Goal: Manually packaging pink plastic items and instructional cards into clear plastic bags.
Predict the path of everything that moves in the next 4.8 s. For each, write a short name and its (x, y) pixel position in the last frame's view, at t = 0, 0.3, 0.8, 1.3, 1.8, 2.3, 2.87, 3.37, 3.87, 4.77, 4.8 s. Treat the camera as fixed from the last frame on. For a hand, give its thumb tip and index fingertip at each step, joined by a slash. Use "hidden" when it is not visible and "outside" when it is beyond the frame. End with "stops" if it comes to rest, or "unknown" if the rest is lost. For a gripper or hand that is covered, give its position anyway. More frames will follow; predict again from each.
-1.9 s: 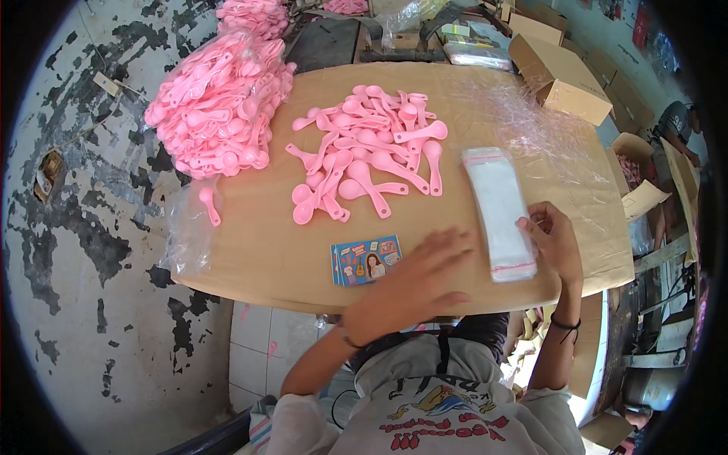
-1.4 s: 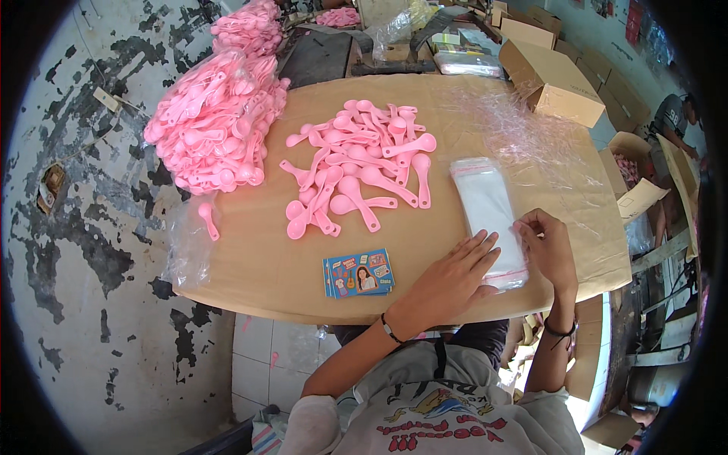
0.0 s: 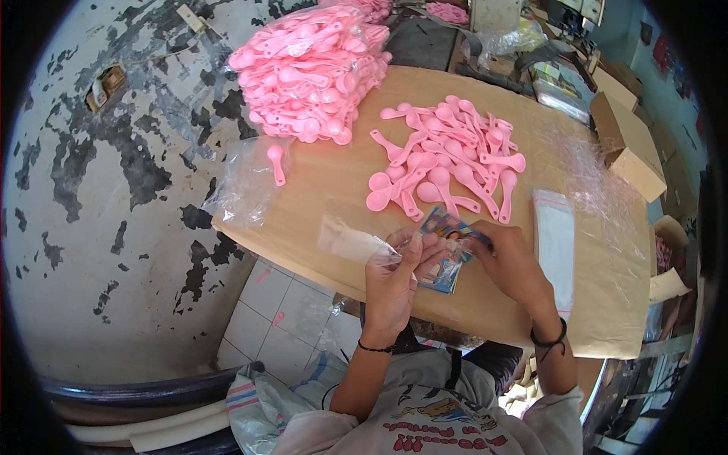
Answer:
clear plastic bag: (370, 245) (369, 231) (377, 249) (444, 252) (417, 289) (374, 257) (416, 268) (526, 220) (494, 270) (494, 279) (496, 279)
blue picture card with yellow back: (453, 230) (484, 248) (472, 255) (446, 264) (382, 273) (353, 260) (388, 264) (506, 223) (480, 292) (463, 306) (464, 307)
pink plastic scoop: (445, 191) (445, 191) (445, 191) (445, 191) (445, 191) (458, 198) (452, 271) (512, 233) (478, 265) (476, 284) (478, 283)
left hand: (413, 237)/(418, 222) (419, 235)/(419, 220) (442, 248)/(439, 233) (466, 277)/(460, 232) (408, 291)/(407, 249) (390, 267)/(366, 226) (440, 278)/(420, 238) (467, 276)/(420, 201) (491, 257)/(505, 235) (470, 259)/(477, 233) (471, 259)/(479, 234)
right hand: (473, 243)/(475, 237) (497, 257)/(495, 255) (485, 266)/(481, 258) (473, 283)/(470, 272) (448, 274)/(450, 269) (479, 219)/(475, 199) (495, 273)/(482, 255) (553, 201)/(553, 204) (505, 214)/(498, 203) (495, 242)/(498, 226) (496, 244)/(499, 228)

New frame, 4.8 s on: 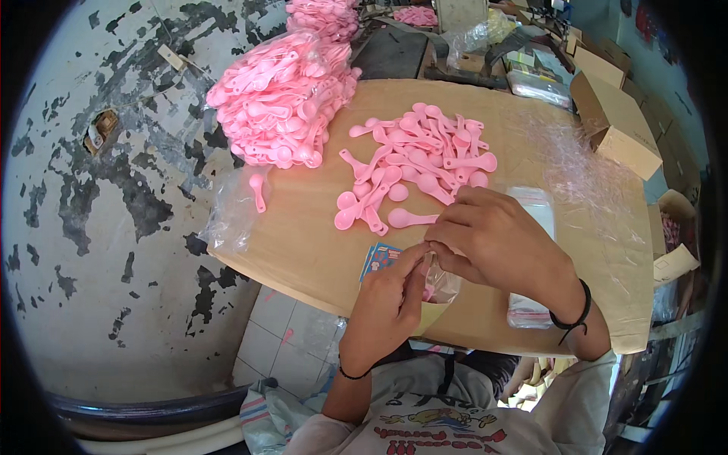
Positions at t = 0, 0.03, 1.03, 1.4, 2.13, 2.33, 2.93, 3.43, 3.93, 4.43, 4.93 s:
clear plastic bag: (438, 290) (440, 291) (456, 290) (457, 293) (467, 290) (471, 287) (476, 265) (486, 277) (495, 262) (495, 271) (501, 265)
blue picture card with yellow back: (430, 315) (432, 316) hidden hidden hidden (462, 316) (472, 286) (484, 286) (494, 271) (493, 277) (498, 273)
pink plastic scoop: (429, 295) (431, 294) hidden hidden hidden (460, 294) (472, 259) (492, 252) (499, 235) (508, 243) (506, 234)
left hand: (423, 270)/(429, 244) (424, 270)/(431, 244) (436, 278)/(443, 259) (435, 279)/(445, 254) (446, 277)/(455, 251) (453, 266)/(461, 241) (458, 230)/(474, 229) (473, 233)/(487, 229) (488, 232)/(495, 220) (486, 234)/(498, 239) (492, 247)/(490, 236)
right hand: (444, 252)/(444, 236) (445, 254)/(446, 237) (456, 257)/(463, 244) (460, 258)/(461, 244) (470, 259)/(471, 245) (516, 209)/(514, 200) (626, 245)/(631, 223) (500, 248)/(495, 236) (517, 233)/(509, 222) (536, 261)/(522, 253) (552, 234)/(543, 218)

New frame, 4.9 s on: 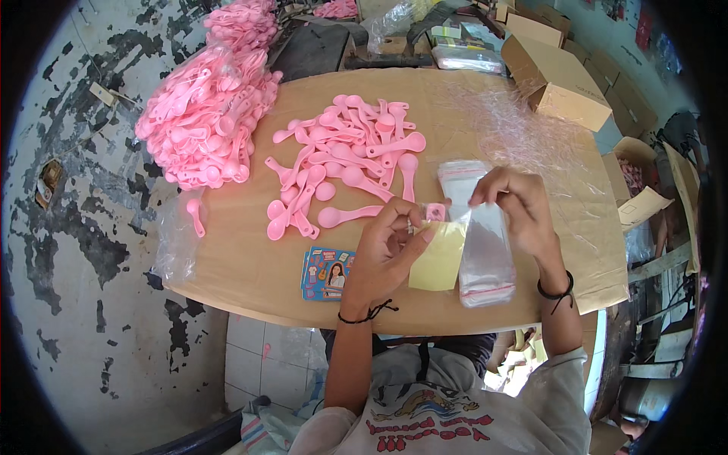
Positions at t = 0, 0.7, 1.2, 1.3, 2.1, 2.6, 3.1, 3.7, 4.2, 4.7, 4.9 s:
clear plastic bag: hidden (475, 230) (476, 235) (476, 236) (523, 225) (308, 270) (257, 283) (246, 290) (283, 268) (308, 306) (297, 315)
blue picture card with yellow back: (330, 274) (330, 274) (330, 274) (330, 274) (330, 274) (330, 274) (326, 253) (342, 268) (327, 280) (312, 303) (273, 311)
left hand: (425, 231)/(420, 221) (457, 288)/(462, 252) (472, 293)/(477, 260) (475, 293)/(481, 260) (472, 289)/(481, 258) (305, 275)/(326, 249) (291, 276)/(298, 256) (293, 275)/(301, 260) (341, 279)/(344, 263) (325, 300)/(338, 261) (313, 324)/(300, 273)
right hand: (489, 206)/(475, 191) (594, 349)/(602, 340) (494, 237)/(505, 229) (496, 236)/(507, 231) (551, 197)/(545, 189) (364, 250)/(367, 225) (356, 255)/(365, 248) (368, 269)/(370, 264) (364, 286)/(353, 274) (348, 294)/(346, 287) (352, 290)/(340, 280)

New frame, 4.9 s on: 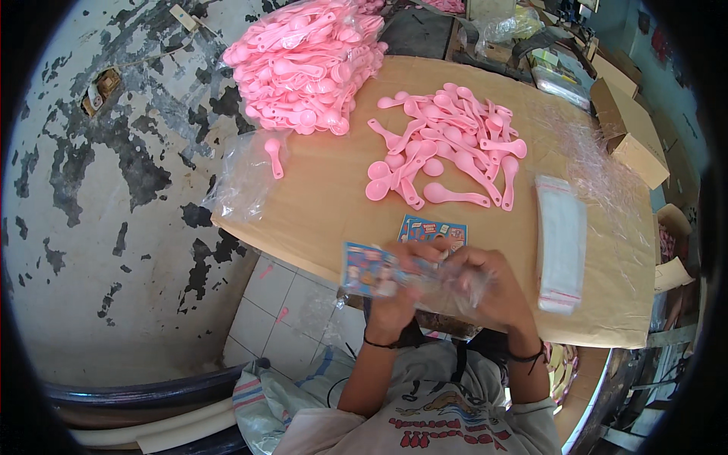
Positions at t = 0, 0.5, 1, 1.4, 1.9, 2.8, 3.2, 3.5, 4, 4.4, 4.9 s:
clear plastic bag: (415, 279) (373, 257) (456, 266) (517, 262) (498, 280) (501, 303) (500, 309) (517, 301) (512, 307) (509, 310) (514, 323)
blue picture card with yellow back: (375, 271) (336, 262) (437, 268) (465, 290) (496, 314) (492, 333) (494, 328) (509, 322) (511, 323) (510, 318) (513, 333)
pink plastic scoop: (455, 196) (463, 211) (458, 270) (515, 269) (489, 286) (486, 308) (489, 304) (506, 298) (510, 286) (507, 282) (513, 302)
left hand: (419, 293)/(415, 236) (377, 270)/(353, 225) (429, 269)/(432, 220) (519, 280)/(507, 230) (477, 258)/(488, 244) (491, 281)/(500, 270) (494, 268)/(509, 258) (512, 266)/(521, 253) (510, 266)/(517, 249) (505, 271)/(514, 261) (503, 292)/(519, 287)
right hand: (455, 267)/(445, 255) (489, 227)/(485, 213) (509, 264)/(504, 257) (533, 235)/(534, 234) (522, 247)/(523, 234) (542, 261)/(546, 254) (627, 274)/(636, 256) (617, 309)/(618, 289) (524, 286)/(522, 268) (531, 284)/(527, 272) (550, 313)/(540, 307)

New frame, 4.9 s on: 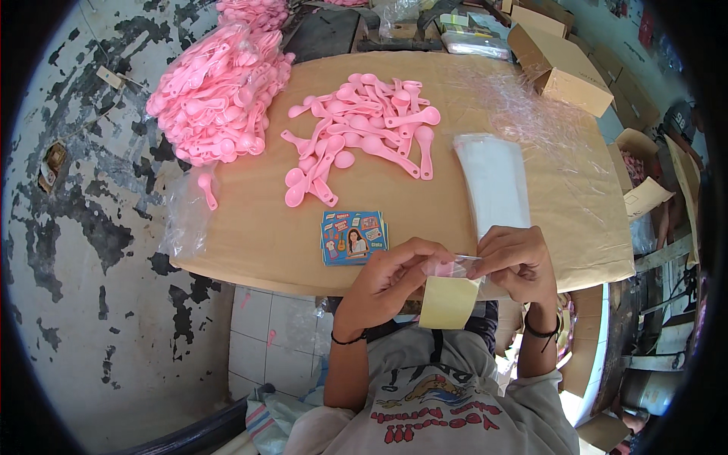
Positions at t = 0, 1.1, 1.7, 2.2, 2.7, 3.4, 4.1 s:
clear plastic bag: (450, 292) (580, 337) hidden hidden hidden hidden hidden
blue picture card with yellow back: (448, 303) (577, 344) hidden hidden hidden hidden hidden
pink plastic scoop: (444, 271) (584, 317) hidden hidden hidden hidden hidden
clear plastic bag: hidden (496, 192) (494, 188) (550, 165) (360, 239) (269, 234) (272, 238)
blue picture card with yellow back: (354, 238) (354, 238) (354, 238) (354, 238) (354, 238) (364, 207) (380, 204)
left hand: (427, 264)/(445, 255) (457, 264)/(462, 230) (491, 251)/(497, 221) (495, 256)/(499, 222) (341, 236)/(356, 217) (311, 218)/(314, 209) (314, 217)/(310, 205)
right hand: (493, 272)/(474, 269) (601, 330)/(610, 312) (515, 192)/(520, 192) (556, 159)/(550, 155) (385, 210)/(389, 191) (388, 210)/(386, 203) (399, 207)/(395, 201)

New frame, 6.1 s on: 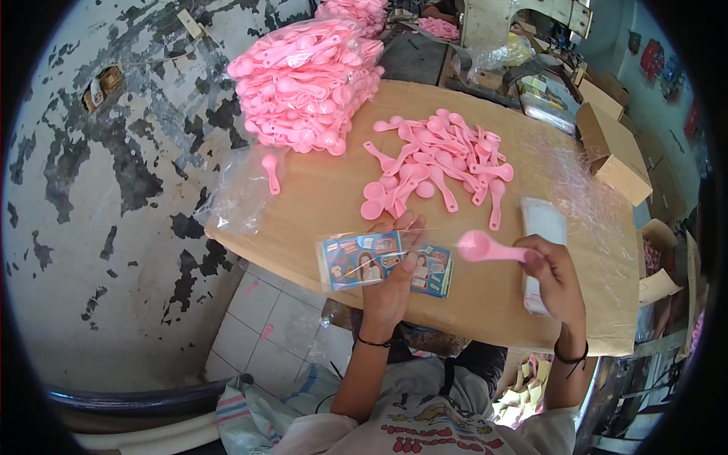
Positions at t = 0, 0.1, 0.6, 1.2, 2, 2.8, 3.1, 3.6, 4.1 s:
clear plastic bag: (384, 257) (416, 264) (514, 250) (488, 281) (495, 286) (478, 270) (489, 295) (491, 296) (491, 307)
blue picture card with yellow back: (364, 260) (388, 264) (514, 254) (486, 304) hidden (476, 291) (490, 306) (492, 302) (490, 313)
pink plastic scoop: (496, 250) (469, 261) (520, 252) (502, 274) (493, 298) (490, 266) (512, 277) (507, 276) (515, 286)
left hand: (411, 261)/(390, 225) (429, 265)/(412, 231) (465, 279)/(437, 214) (486, 264)/(496, 249) (482, 269)/(487, 248) (462, 233)/(477, 235) (487, 256)/(497, 258) (485, 266)/(496, 264) (480, 277)/(494, 274)
right hand: (521, 249)/(512, 243) (504, 259)/(492, 254) (555, 219)/(561, 216) (501, 238)/(496, 234) (502, 254)/(507, 246) (593, 282)/(597, 261) (505, 280)/(506, 268) (512, 275)/(507, 262) (527, 295)/(518, 289)

